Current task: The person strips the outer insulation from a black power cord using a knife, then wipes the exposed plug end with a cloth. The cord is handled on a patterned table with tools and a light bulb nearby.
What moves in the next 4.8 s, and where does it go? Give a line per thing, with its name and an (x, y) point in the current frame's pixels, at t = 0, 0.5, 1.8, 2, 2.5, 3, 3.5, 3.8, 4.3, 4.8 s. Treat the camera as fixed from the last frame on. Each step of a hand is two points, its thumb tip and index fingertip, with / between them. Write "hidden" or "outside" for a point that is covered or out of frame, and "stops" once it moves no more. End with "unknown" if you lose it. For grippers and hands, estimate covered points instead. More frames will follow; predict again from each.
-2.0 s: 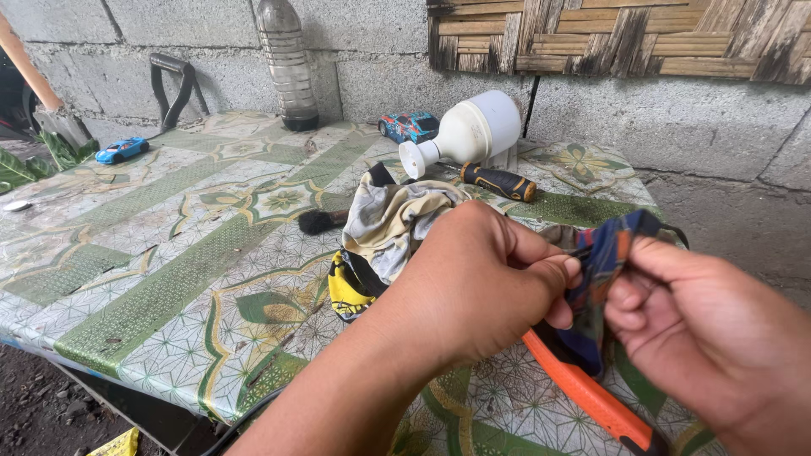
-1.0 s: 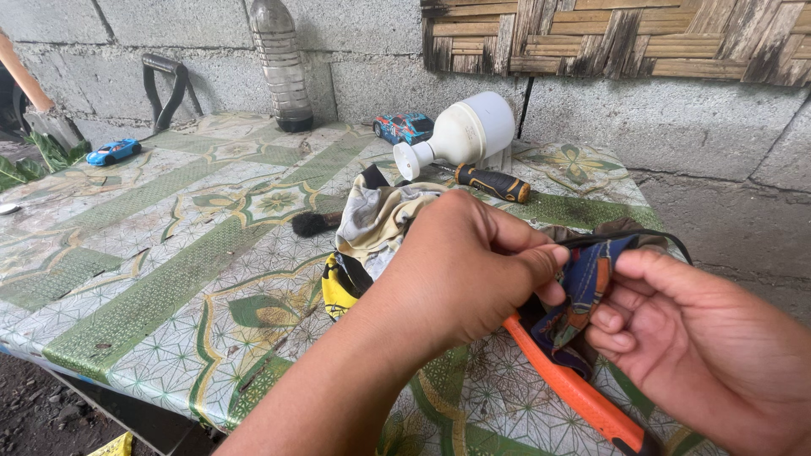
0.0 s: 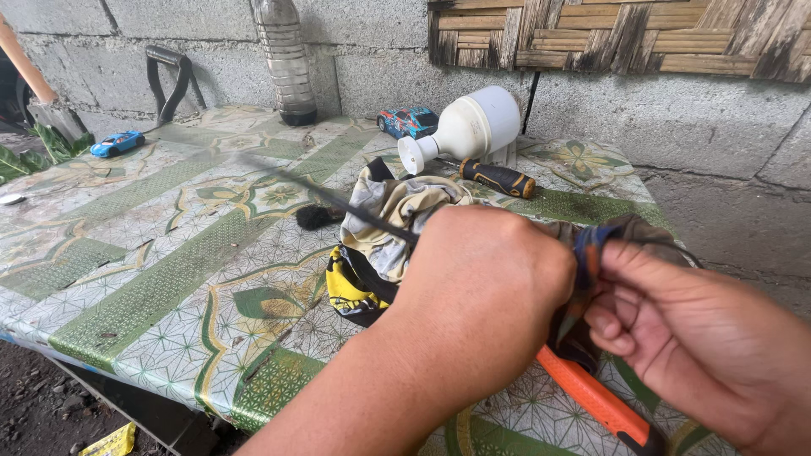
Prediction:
black power cord: (399, 233) (395, 251) (676, 234) (674, 235) (583, 271) (594, 269) (375, 314) (695, 234) (301, 379) (608, 258)
blue and orange patterned cloth: (587, 266) (614, 260) (591, 276) (596, 280) (603, 289) (618, 288) (608, 274) (606, 275) (604, 274) (618, 291)
left hand: (539, 304)/(525, 302) (550, 300)/(552, 280) (555, 294)/(538, 300) (553, 302)/(537, 305) (547, 299)/(525, 312) (548, 306)/(521, 320) (569, 307)/(543, 320) (593, 282)/(562, 296) (575, 278)/(563, 287) (574, 279)/(558, 299)
right hand: (610, 251)/(592, 273) (628, 240)/(618, 253) (610, 255)/(597, 275) (619, 262)/(622, 282) (648, 244)/(655, 262) (665, 237)/(672, 249) (638, 245)/(640, 270) (639, 254)/(639, 270) (634, 248)/(623, 265) (673, 234)/(674, 249)

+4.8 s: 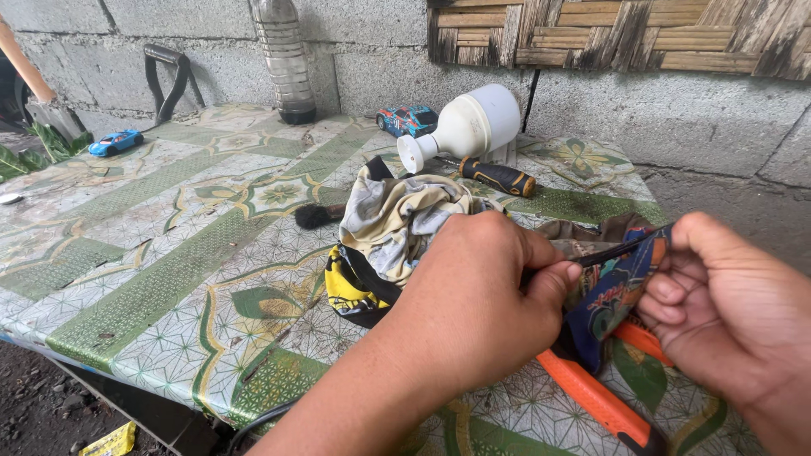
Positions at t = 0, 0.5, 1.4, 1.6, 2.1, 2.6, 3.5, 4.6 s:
black power cord: (602, 256) (598, 258) (636, 198) (667, 194) (688, 200) (601, 237) (581, 253) (411, 400)
blue and orange patterned cloth: (612, 289) (607, 288) (585, 255) (588, 242) (615, 252) (637, 255) (601, 261) (599, 264)
left hand: (567, 277)/(551, 298) (569, 281)/(560, 295) (556, 250)/(561, 276) (559, 246)/(561, 293) (570, 264)/(586, 305) (544, 257)/(559, 299) (576, 266)/(570, 306) (583, 271)/(586, 313)
right hand: (667, 232)/(667, 247) (652, 221)/(676, 246) (628, 234)/(598, 232) (608, 252)/(577, 246) (646, 239)/(630, 261) (726, 190)/(695, 223) (619, 247)/(592, 268) (615, 250)/(592, 268)

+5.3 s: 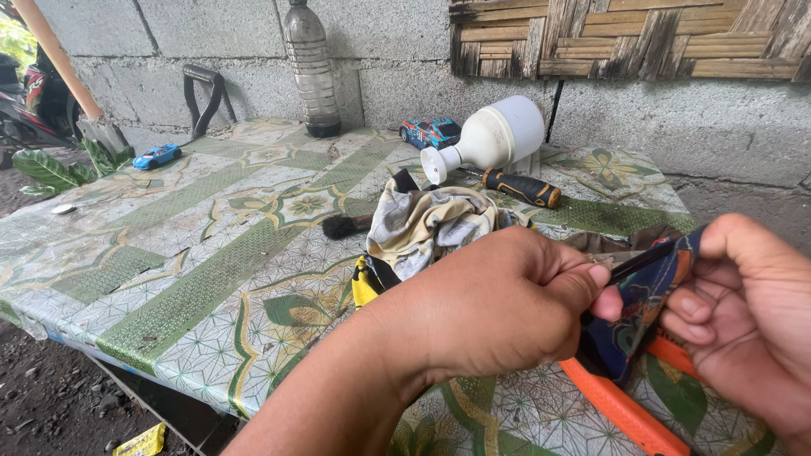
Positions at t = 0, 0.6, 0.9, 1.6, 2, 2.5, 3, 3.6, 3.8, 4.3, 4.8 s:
black power cord: (634, 265) (697, 246) (622, 262) (635, 263) (703, 236) (679, 242) (686, 239) (686, 245) (693, 227) (615, 262) (626, 256)
blue and orange patterned cloth: (640, 298) (620, 274) (632, 293) (644, 287) (623, 271) (615, 262) (595, 276) (606, 268) (609, 276) (624, 295) (633, 285)
left hand: (609, 282)/(606, 329) (600, 278)/(594, 319) (597, 274)/(596, 324) (615, 285)/(606, 325) (607, 288)/(594, 312) (573, 307)/(559, 311) (568, 286)/(546, 294) (573, 303)/(565, 303) (594, 274)/(577, 289) (597, 282)/(575, 287) (613, 278)/(589, 291)
right hand: (696, 245)/(674, 262) (633, 262)/(611, 283) (694, 236)/(679, 252) (687, 229)/(672, 248) (640, 271)/(623, 289) (632, 261)/(622, 282) (624, 265)/(611, 278) (632, 266)/(616, 281) (647, 247)/(635, 263) (680, 249)/(663, 267) (666, 249)/(648, 273)

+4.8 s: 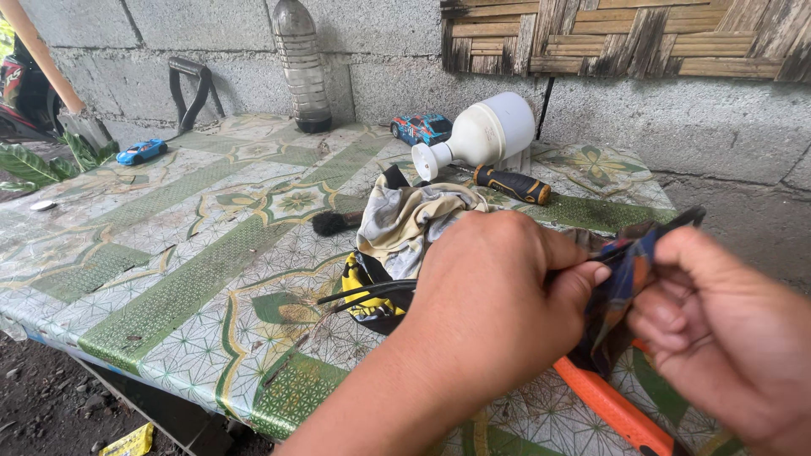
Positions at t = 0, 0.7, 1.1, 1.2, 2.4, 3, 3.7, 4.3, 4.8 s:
black power cord: (615, 252) (643, 245) (698, 228) (685, 223) (587, 271) (605, 267) (680, 236) (670, 243) (609, 271)
blue and orange patterned cloth: (621, 281) (607, 288) (598, 281) (599, 268) (606, 297) (612, 300) (595, 293) (590, 287) (620, 291)
left hand: (601, 275)/(577, 288) (588, 276)/(560, 287) (573, 258)/(554, 277) (581, 268)/(571, 293) (545, 287)/(547, 322) (579, 286)/(557, 331) (567, 273)/(560, 310) (570, 272)/(570, 308) (589, 291)/(582, 331)
right hand: (653, 245)/(636, 269) (642, 265)/(632, 282) (651, 246)/(636, 264) (638, 254)/(616, 271) (653, 247)/(654, 282) (656, 246)/(659, 268) (635, 255)/(632, 290) (611, 269)/(598, 300) (652, 250)/(647, 272)

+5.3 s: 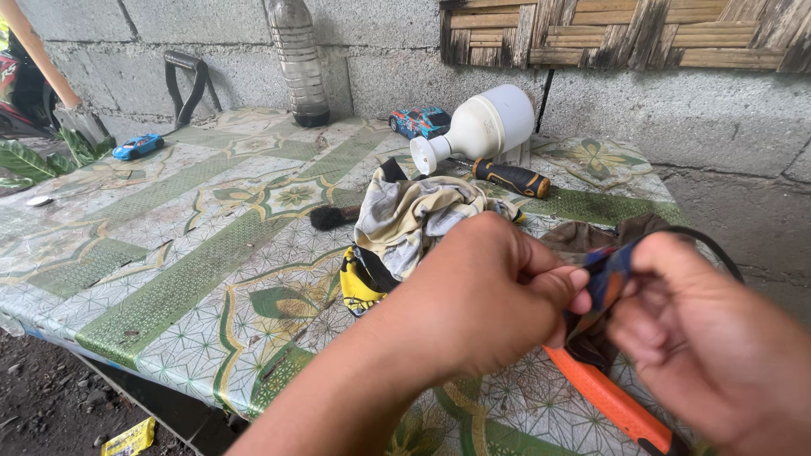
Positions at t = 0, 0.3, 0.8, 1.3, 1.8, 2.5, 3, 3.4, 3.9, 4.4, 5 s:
black power cord: (691, 233) (604, 264) (656, 232) (700, 251) (648, 243) (600, 252) (616, 243) (635, 224) (603, 261) (624, 266) (703, 250)
blue and orange patterned cloth: (606, 281) (620, 294) (588, 279) (586, 276) (575, 290) (636, 297) (623, 273) (618, 270) (628, 284) (656, 299) (613, 284)
left hand: (584, 282)/(574, 319) (567, 290)/(561, 326) (586, 266)/(574, 304) (545, 292)/(563, 237) (565, 278)/(558, 283) (520, 280)/(512, 290) (582, 268)/(576, 275) (570, 246)/(555, 266) (570, 316)/(572, 289) (559, 317)/(561, 297) (584, 335)/(573, 314)
right hand: (633, 261)/(623, 283) (681, 232)/(679, 245) (607, 273)/(596, 288) (637, 252)/(632, 274) (613, 262)/(606, 288) (730, 244)/(720, 267) (702, 230)/(659, 247) (662, 259)/(629, 253) (666, 252)/(639, 259) (738, 243)/(711, 253) (632, 260)/(621, 271)

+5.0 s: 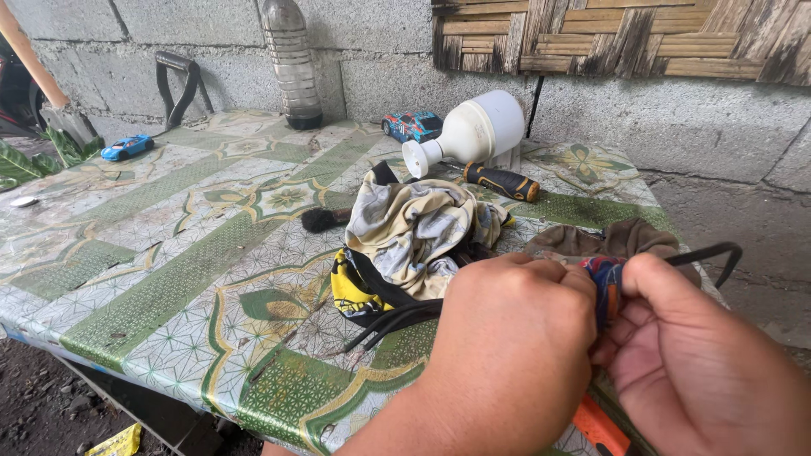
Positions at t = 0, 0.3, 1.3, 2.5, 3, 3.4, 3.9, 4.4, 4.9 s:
black power cord: (691, 256) (597, 272) (696, 250) (572, 283) (676, 247) (658, 256) (675, 262) (693, 265) (578, 274)
blue and orange patterned cloth: (604, 289) (622, 292) (599, 298) (605, 310) (587, 302) (581, 310) (586, 309) (599, 312) (617, 322)
left hand: (575, 339)/(565, 319) (567, 319)/(564, 314) (558, 312)/(550, 311) (547, 320)/(515, 328) (560, 301)/(540, 310) (552, 305)/(535, 311) (548, 300)/(548, 335) (558, 299)/(566, 325) (561, 290)/(556, 322)
right hand: (623, 265)/(612, 276) (663, 251)/(635, 261) (633, 266)/(598, 277) (636, 258)/(607, 271) (598, 252)/(572, 269) (610, 278)/(570, 289) (605, 258)/(562, 283) (607, 252)/(564, 280) (627, 259)/(583, 287)

